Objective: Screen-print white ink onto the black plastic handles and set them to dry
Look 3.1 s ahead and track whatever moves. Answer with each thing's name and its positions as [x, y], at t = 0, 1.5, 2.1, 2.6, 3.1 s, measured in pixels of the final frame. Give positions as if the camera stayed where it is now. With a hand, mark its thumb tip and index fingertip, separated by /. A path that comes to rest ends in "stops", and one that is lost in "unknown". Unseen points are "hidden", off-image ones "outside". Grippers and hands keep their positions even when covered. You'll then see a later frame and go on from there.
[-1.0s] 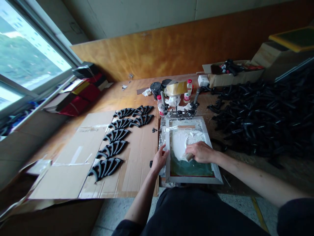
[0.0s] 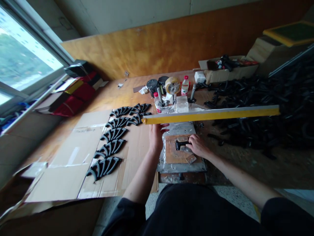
aluminium screen-printing frame: [206, 115] [191, 145] [187, 144] [188, 144] [208, 106]
small ink squeegee: [182, 104] [182, 104] [186, 151] [180, 135] [176, 100]
black plastic handle: [183, 144] [146, 148] stops
left hand: [157, 120]/[164, 122] [162, 142]/[165, 139] [166, 149]/[163, 142] [166, 148]/[163, 142] [151, 114]/[159, 114]

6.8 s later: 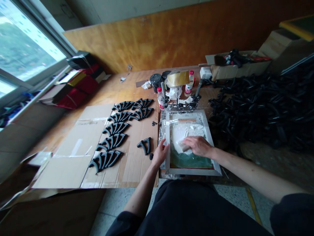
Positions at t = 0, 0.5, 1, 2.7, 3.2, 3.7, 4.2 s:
aluminium screen-printing frame: [190, 141] [190, 142] [212, 115] [197, 140] [190, 141] [190, 141] [217, 105]
small ink squeegee: [184, 146] [188, 148] [183, 102] [183, 102] [184, 147] [186, 142] [184, 97]
left hand: [168, 144]/[166, 139] [168, 144]/[166, 140] [148, 112]/[164, 113] [161, 134]/[166, 133] [168, 145]/[166, 140] [168, 145]/[165, 140] [150, 112]/[164, 111]
right hand: [191, 145]/[184, 145] [187, 147]/[181, 145] [213, 114]/[211, 119] [212, 122]/[208, 118] [188, 144]/[185, 146] [185, 143]/[180, 140] [197, 129]/[200, 132]

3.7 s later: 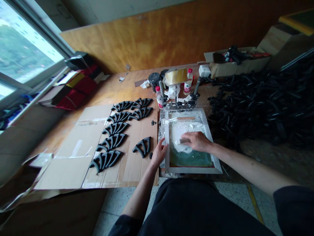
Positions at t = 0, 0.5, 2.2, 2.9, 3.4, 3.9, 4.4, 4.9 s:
aluminium screen-printing frame: [189, 140] [215, 103] [193, 141] [190, 139] [193, 141] [216, 101] stops
small ink squeegee: [184, 140] [181, 96] [181, 96] [185, 142] [183, 116] [182, 95] stops
black plastic handle: hidden hidden hidden hidden hidden [184, 140] [132, 160] [132, 157]
left hand: [167, 144]/[165, 139] [147, 112]/[161, 111] [163, 138]/[165, 135] [168, 144]/[165, 140] [163, 138]/[164, 134] [165, 124]/[173, 127] [137, 156]/[142, 159] [138, 155]/[133, 157]
right hand: [184, 142]/[179, 139] [197, 127]/[200, 131] [207, 119]/[204, 117] [187, 145]/[184, 146] [186, 117]/[185, 106] [188, 139]/[190, 140] [203, 126]/[207, 125] [204, 129]/[209, 126]

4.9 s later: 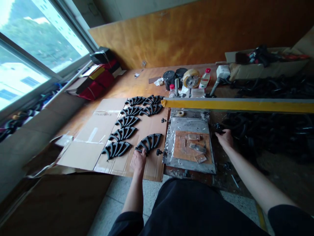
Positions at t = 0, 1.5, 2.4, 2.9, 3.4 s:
aluminium screen-printing frame: [235, 105] [235, 105] [242, 110] [215, 130] [199, 143]
small ink squeegee: [198, 94] [198, 94] [198, 94] [195, 122] [197, 152]
black plastic handle: [158, 139] [158, 128] [160, 120] stops
black plastic handle: [154, 140] [152, 128] [156, 120] stops
black plastic handle: [149, 141] [148, 128] [151, 121] stops
black plastic handle: [145, 144] [141, 129] [146, 122] stops
black plastic handle: [140, 149] [138, 134] [141, 124] stops
black plastic handle: [219, 129] [193, 140] [194, 141] hidden hidden
left hand: [146, 149]/[141, 150] [154, 137]/[154, 133] [165, 102]/[178, 104] unknown
right hand: [216, 133]/[222, 131] [152, 138]/[155, 138] [187, 159]/[182, 152] [199, 125]/[198, 115] [201, 150]/[198, 153]

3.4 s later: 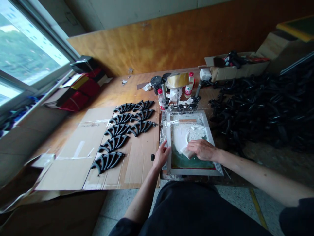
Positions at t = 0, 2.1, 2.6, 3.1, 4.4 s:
aluminium screen-printing frame: [191, 142] [212, 106] [197, 142] hidden [191, 142]
small ink squeegee: [188, 151] [183, 120] [183, 120] [183, 120] [182, 139]
left hand: [169, 147]/[166, 141] [153, 124]/[156, 128] [165, 136]/[167, 135] unknown
right hand: [192, 149]/[190, 153] [190, 143]/[191, 141] unknown

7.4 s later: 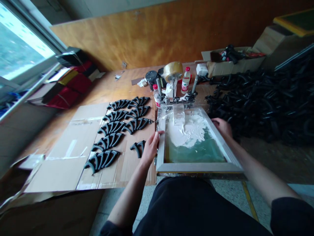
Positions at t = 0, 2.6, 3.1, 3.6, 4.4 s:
aluminium screen-printing frame: [193, 139] [207, 99] [207, 99] [193, 136] [186, 139]
small ink squeegee: [179, 115] [179, 115] [179, 115] [179, 115] [182, 139]
black plastic handle: hidden [222, 130] [181, 137] hidden hidden
left hand: [158, 133]/[163, 131] [138, 149]/[138, 158] [146, 116]/[150, 117] [157, 134]/[162, 132] [165, 145]/[163, 140]

